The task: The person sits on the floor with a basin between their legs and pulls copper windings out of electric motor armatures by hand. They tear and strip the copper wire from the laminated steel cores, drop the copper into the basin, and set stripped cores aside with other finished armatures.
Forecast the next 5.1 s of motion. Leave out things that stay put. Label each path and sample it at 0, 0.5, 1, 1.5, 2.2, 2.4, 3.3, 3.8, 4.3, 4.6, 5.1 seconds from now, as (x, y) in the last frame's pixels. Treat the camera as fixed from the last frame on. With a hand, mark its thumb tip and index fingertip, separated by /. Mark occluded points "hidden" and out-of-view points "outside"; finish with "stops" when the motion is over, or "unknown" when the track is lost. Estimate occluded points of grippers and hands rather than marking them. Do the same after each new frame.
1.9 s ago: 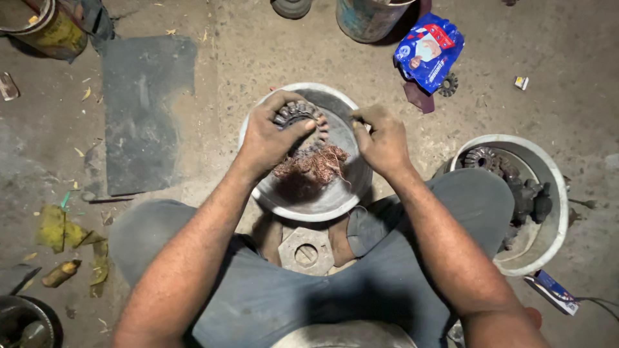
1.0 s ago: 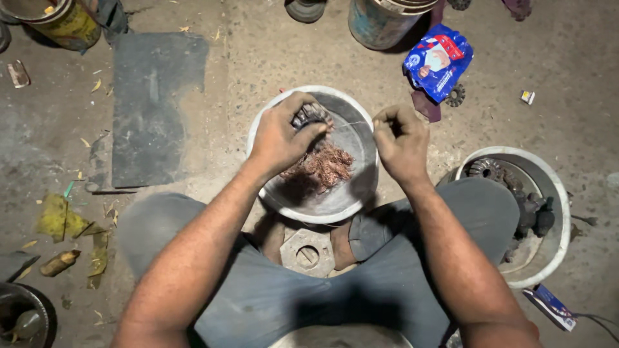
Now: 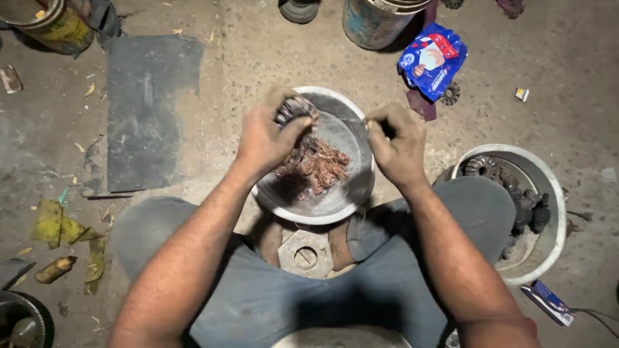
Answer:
round toothed steel motor core: (296, 116) (303, 133) (301, 127) (299, 135) (303, 136) (303, 137) (303, 129) (302, 136) (306, 133) (308, 141) (302, 133)
left hand: (305, 121)/(296, 100) (314, 131)/(309, 111) (310, 133)/(303, 110) (309, 131)/(304, 114) (314, 137)/(310, 117) (315, 136)/(310, 117) (312, 130)/(307, 110) (312, 131)/(310, 116) (316, 134)/(309, 114) (318, 140)/(316, 120) (312, 130)/(306, 111)
right hand: (377, 124)/(374, 123) (338, 144)/(333, 134) (363, 132)/(358, 129) (332, 147)/(329, 125) (348, 133)/(348, 129) (345, 142)/(338, 122) (356, 134)/(352, 133) (340, 145)/(332, 135) (357, 137)/(355, 134) (342, 145)/(339, 139) (332, 149)/(328, 128)

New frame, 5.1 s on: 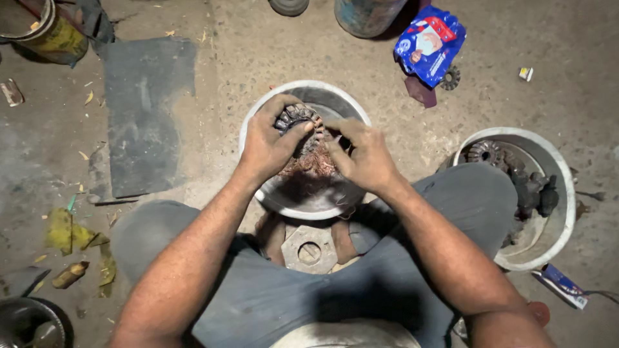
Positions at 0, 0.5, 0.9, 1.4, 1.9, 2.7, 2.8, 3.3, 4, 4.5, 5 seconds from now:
round toothed steel motor core: (299, 129) (307, 136) (306, 137) (299, 124) (307, 134) (317, 119) (314, 125) (312, 136) (311, 139) (303, 126) (308, 138)
tangled bundle of copper wire: (311, 162) (318, 168) (319, 167) (316, 160) (319, 165) (323, 162) (323, 161) (326, 164) (324, 167) (317, 162) (322, 166)
left hand: (309, 125)/(301, 106) (320, 132)/(316, 112) (315, 127)/(314, 115) (306, 117)/(296, 102) (317, 129)/(312, 111) (327, 117)/(316, 102) (327, 119)/(314, 103) (324, 132)/(317, 111) (317, 130)/(314, 117) (312, 122)/(301, 105) (318, 134)/(315, 117)
right hand: (331, 143)/(325, 122) (341, 135)/(341, 129) (340, 134)/(337, 130) (338, 144)/(332, 120) (341, 133)/(339, 130) (353, 136)/(350, 117) (343, 135)/(342, 123) (349, 127)/(349, 126) (346, 138)/(344, 137) (340, 138)/(336, 118) (340, 137)/(338, 135)

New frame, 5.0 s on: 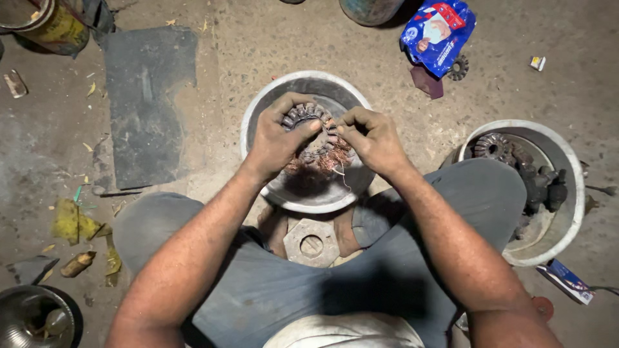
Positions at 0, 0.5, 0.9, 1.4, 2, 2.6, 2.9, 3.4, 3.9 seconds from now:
round toothed steel motor core: (309, 130) (305, 124) (304, 118) (307, 129) (307, 125) (306, 122) (313, 132) (313, 132) (307, 128)
left hand: (319, 127)/(315, 109) (311, 116)/(309, 100) (312, 113)/(303, 95) (317, 123)/(311, 105) (315, 116)/(311, 102) (316, 118)/(308, 99) (322, 128)/(319, 107) (322, 131)/(318, 108) (318, 122)/(313, 105)
right hand: (341, 129)/(340, 127) (347, 133)/(346, 132) (364, 115)/(360, 111) (343, 127)/(340, 119) (346, 130)/(342, 130) (335, 133)/(332, 120) (341, 131)/(336, 129) (351, 121)/(351, 121) (344, 128)/(337, 116)

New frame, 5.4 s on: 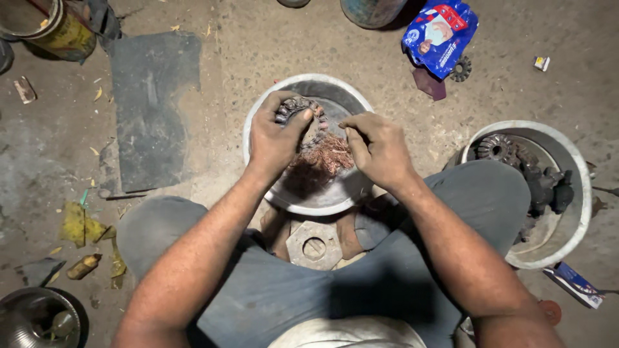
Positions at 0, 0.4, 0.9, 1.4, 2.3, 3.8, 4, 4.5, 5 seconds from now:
round toothed steel motor core: (301, 122) (312, 134) (309, 133) (312, 135) (307, 132) (302, 126) (302, 125) (297, 114) (299, 121)
left hand: (311, 114)/(302, 99) (321, 127)/(317, 109) (318, 122)/(314, 110) (321, 124)/(320, 111) (317, 124)/(313, 111) (312, 118)/(306, 103) (314, 120)/(306, 103) (306, 108)/(297, 94) (309, 117)/(299, 98)
right hand: (349, 133)/(343, 123) (345, 133)/(341, 127) (341, 129)/(335, 121) (339, 138)/(339, 136) (351, 125)/(349, 122) (339, 135)/(334, 126) (346, 124)/(345, 122) (358, 112)/(359, 112) (339, 128)/(337, 120)

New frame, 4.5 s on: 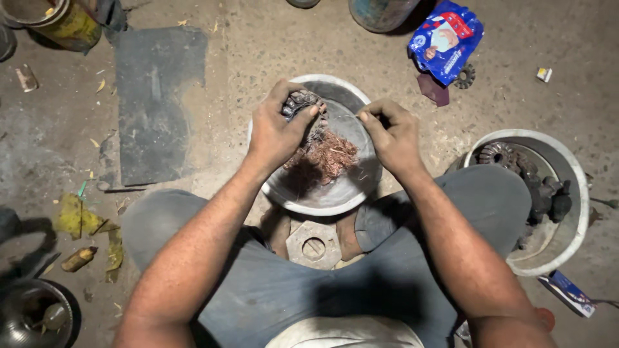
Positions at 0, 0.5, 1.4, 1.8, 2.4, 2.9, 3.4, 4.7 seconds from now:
round toothed steel motor core: (304, 114) (305, 121) (294, 119) (298, 123) (303, 123) (318, 134) (313, 163) (305, 135)
tangled bundle of copper wire: (325, 156) (327, 154) (324, 156) (312, 161) (324, 160) (328, 167) (331, 179) (319, 170)
left hand: (313, 108)/(304, 94) (315, 117)/(306, 98) (308, 115)/(297, 104) (305, 110)/(297, 103) (313, 111)/(300, 99) (332, 130)/(317, 116) (327, 162)/(313, 139) (302, 146)/(305, 109)
right hand: (364, 115)/(364, 114) (345, 129)/(343, 122) (368, 123)/(370, 110) (328, 152)/(327, 144) (350, 143)/(346, 135) (358, 155)/(363, 150) (346, 229)/(339, 200) (344, 212)/(346, 195)

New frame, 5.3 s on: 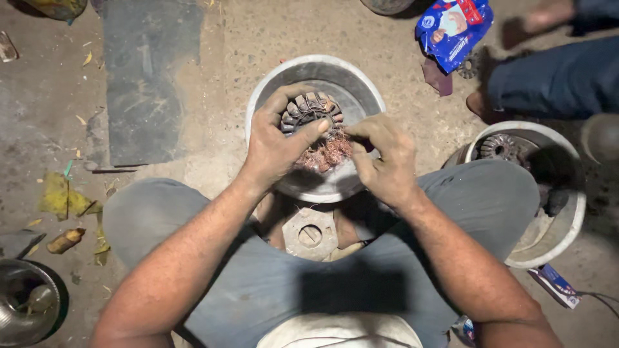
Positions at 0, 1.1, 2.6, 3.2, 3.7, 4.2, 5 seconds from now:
round toothed steel motor core: (311, 119) (338, 138) (309, 124) (331, 128) (339, 129) (344, 139) (333, 130)
tangled bundle of copper wire: (325, 153) (305, 154) (331, 155) stops
left hand: (324, 123)/(315, 93) (330, 163)/(334, 105) (287, 103)/(317, 107) (308, 112)/(327, 105) (346, 134)/(348, 114) (352, 144)/(355, 125) (330, 117)/(338, 111)
right hand: (356, 145)/(354, 132) (357, 148)/(354, 114) (346, 143)/(341, 133) (358, 142)/(356, 140) (371, 134)/(368, 122) (379, 132)/(380, 127) (358, 145)/(357, 131)

